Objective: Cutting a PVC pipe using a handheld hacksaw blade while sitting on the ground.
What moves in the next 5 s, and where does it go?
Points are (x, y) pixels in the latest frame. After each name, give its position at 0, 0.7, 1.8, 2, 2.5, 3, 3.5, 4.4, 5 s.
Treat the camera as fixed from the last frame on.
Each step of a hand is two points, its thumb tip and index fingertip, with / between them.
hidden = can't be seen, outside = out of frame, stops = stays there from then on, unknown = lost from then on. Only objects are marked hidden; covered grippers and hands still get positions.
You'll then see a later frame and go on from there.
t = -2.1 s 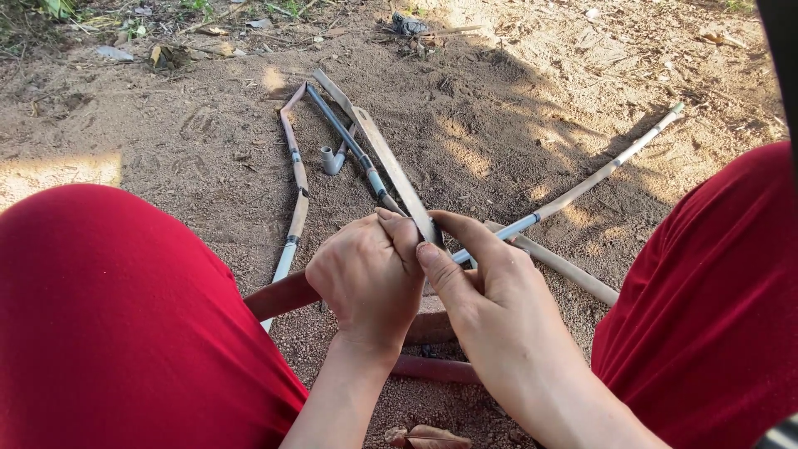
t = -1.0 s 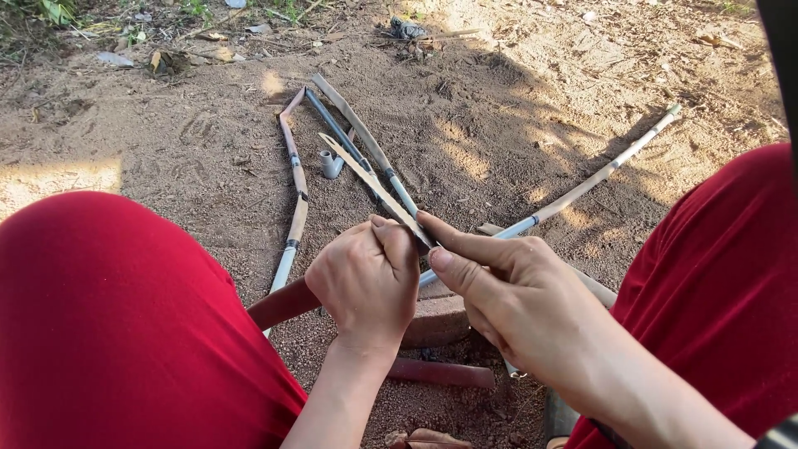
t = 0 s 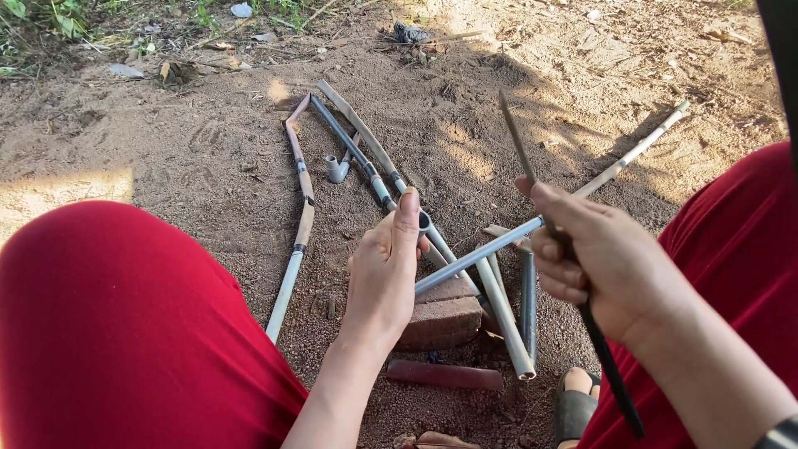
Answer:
hacksaw blade: (549, 224) (479, 281) (455, 284) (453, 278) (445, 267) (444, 254) (443, 247) (464, 221) (496, 213)
short pipe with reddish-brown sleeve: (423, 222) (360, 251) (324, 300) stops
long gray PVC pipe with tan hose section: (580, 195) (580, 195) (558, 209) (549, 198) (578, 192) (568, 194) (577, 188) (597, 186) (599, 194)
left hand: (408, 205)/(419, 259) (397, 170)/(386, 168) (394, 304)/(387, 298) (384, 275)/(383, 263) (411, 249)/(429, 249) (436, 270)/(445, 253) (441, 247)/(455, 241) (435, 221)/(459, 228) (496, 227)/(522, 252)
right hand: (541, 186)/(514, 201) (457, 288)/(451, 271) (462, 321)/(457, 297) (458, 315)/(462, 289) (460, 272)/(435, 246) (458, 274)/(449, 241) (454, 277)/(454, 226) (477, 266)/(473, 213) (496, 252)/(498, 210)

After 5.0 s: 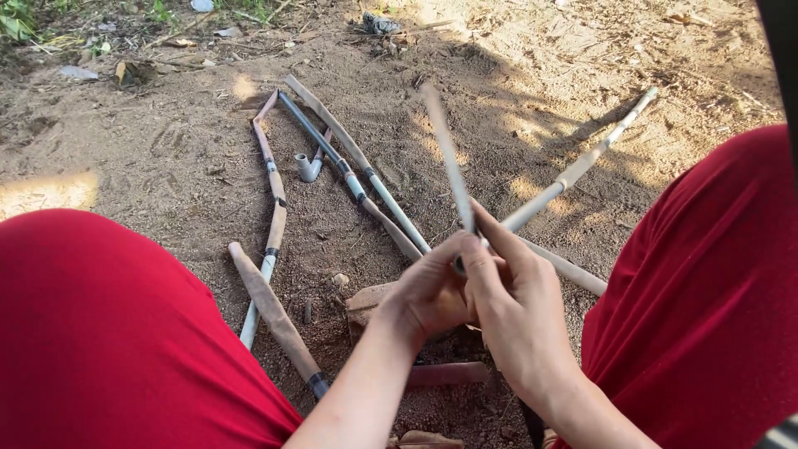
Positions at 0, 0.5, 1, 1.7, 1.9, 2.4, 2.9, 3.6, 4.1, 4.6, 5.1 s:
hacksaw blade: (463, 206) (475, 201) (446, 204) (427, 230) (418, 233) (423, 245) (448, 230) (435, 241) (445, 239) (439, 245) (446, 232)
long gray PVC pipe with tan hose section: (561, 183) (461, 151) (242, 213) (292, 301) (290, 309) (286, 299) (283, 293) (280, 286) (279, 287) (282, 296) (278, 283)
left hand: (466, 220)/(494, 244) (455, 204)/(465, 214) (401, 202)/(407, 197) (386, 227)/(390, 223) (374, 235)/(387, 235) (368, 237)/(370, 230) (370, 232)/(376, 224) (384, 240)/(379, 233) (386, 242)/(376, 236) (362, 231)/(385, 234) (383, 238)/(380, 236)
right hand: (463, 245)/(465, 203) (478, 242)/(480, 195) (463, 242)/(454, 192) (437, 263)/(431, 218) (439, 263)/(420, 233) (439, 255)/(416, 213) (465, 240)/(426, 213) (451, 254)/(423, 211) (470, 245)/(462, 255) (465, 249)/(446, 243) (469, 237)/(448, 242)

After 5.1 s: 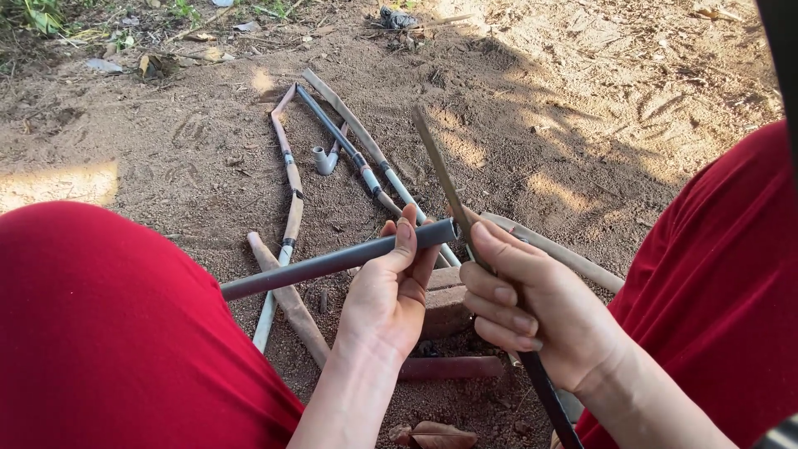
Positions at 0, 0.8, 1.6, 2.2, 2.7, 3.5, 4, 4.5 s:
hacksaw blade: (463, 224) (448, 218) (473, 232) (437, 228) (446, 227) (476, 219) (471, 216) (487, 214)
long gray PVC pipe with tan hose section: (293, 273) (286, 257) (291, 269) (290, 271) (291, 273) (291, 266) (294, 270) (297, 280)
left hand: (398, 231)/(394, 228) (398, 228)/(389, 211) (398, 234)/(386, 231) (400, 244)/(372, 231) (402, 240)/(387, 238) (395, 233)/(385, 231) (384, 220)/(381, 212) (381, 219)/(392, 222)
right hand: (486, 229)/(465, 235) (463, 249)/(450, 201) (489, 229)/(465, 239) (457, 259)/(443, 227) (465, 257)/(449, 226) (496, 234)/(468, 215) (494, 225)/(447, 191) (500, 220)/(484, 232)

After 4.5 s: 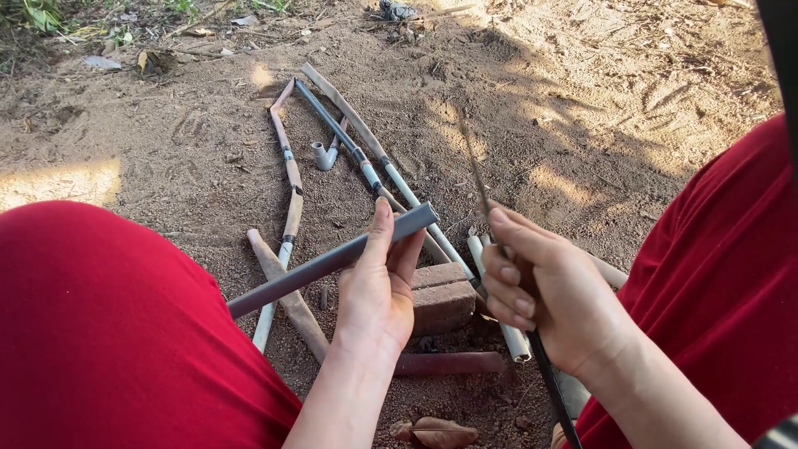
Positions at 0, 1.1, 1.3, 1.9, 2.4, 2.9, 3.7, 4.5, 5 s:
hacksaw blade: (486, 210) (442, 237) (443, 233) (446, 225) (449, 241) (455, 243) (443, 260) (429, 245) (425, 257)
long gray PVC pipe with tan hose section: (295, 278) (296, 282) (294, 282) (294, 282) (295, 286) (297, 293) (279, 296) stops
left hand: (379, 215)/(391, 218) (370, 220)/(395, 235) (372, 221)/(380, 244) (377, 222)/(385, 240) (379, 225)/(378, 252) (394, 220)/(411, 231) (334, 242)/(330, 275) stops
right hand: (499, 216)/(484, 228) (465, 249)/(429, 219) (468, 246)/(429, 215) (467, 243)/(443, 216) (471, 239)/(454, 236) (468, 245)/(440, 231) (460, 260)/(464, 277) (449, 261)/(428, 273) (440, 278)/(408, 262)

